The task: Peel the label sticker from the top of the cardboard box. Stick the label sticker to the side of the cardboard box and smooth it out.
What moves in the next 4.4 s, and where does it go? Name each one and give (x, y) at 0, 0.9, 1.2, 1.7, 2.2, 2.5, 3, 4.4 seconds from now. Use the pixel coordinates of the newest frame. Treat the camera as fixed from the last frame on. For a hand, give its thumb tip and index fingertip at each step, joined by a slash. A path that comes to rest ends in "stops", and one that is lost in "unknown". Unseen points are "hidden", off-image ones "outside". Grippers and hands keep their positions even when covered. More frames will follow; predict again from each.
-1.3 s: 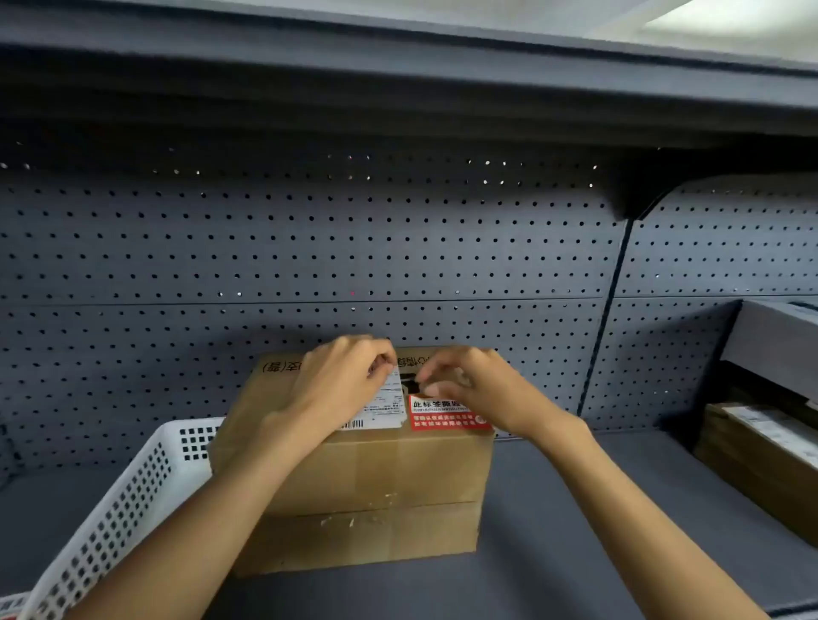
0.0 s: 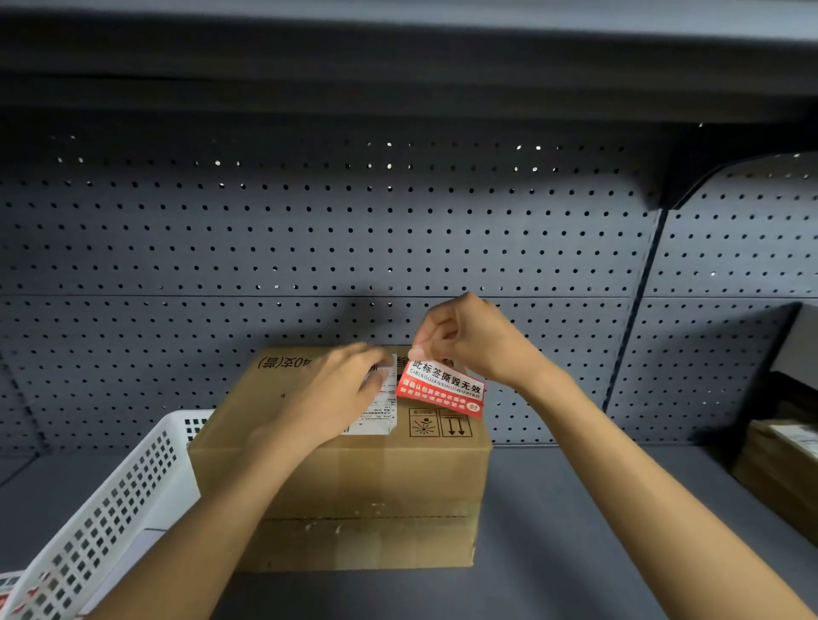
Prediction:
red and white label sticker: (441, 387) (357, 462) (341, 535) (350, 542) (351, 525) (347, 520) (351, 520) (356, 516)
left hand: (385, 367)/(391, 357) (314, 429)/(309, 436) (300, 505)/(298, 512) (331, 514)/(314, 528) (331, 500)/(310, 520) (327, 501)/(295, 519) (325, 503)/(288, 523) (311, 520)/(337, 533)
right hand: (424, 347)/(417, 354) (370, 442)/(370, 418) (372, 511)/(370, 504) (366, 509)/(398, 517) (360, 497)/(403, 509) (360, 496)/(404, 507) (385, 494)/(419, 530) (354, 527)/(352, 555)

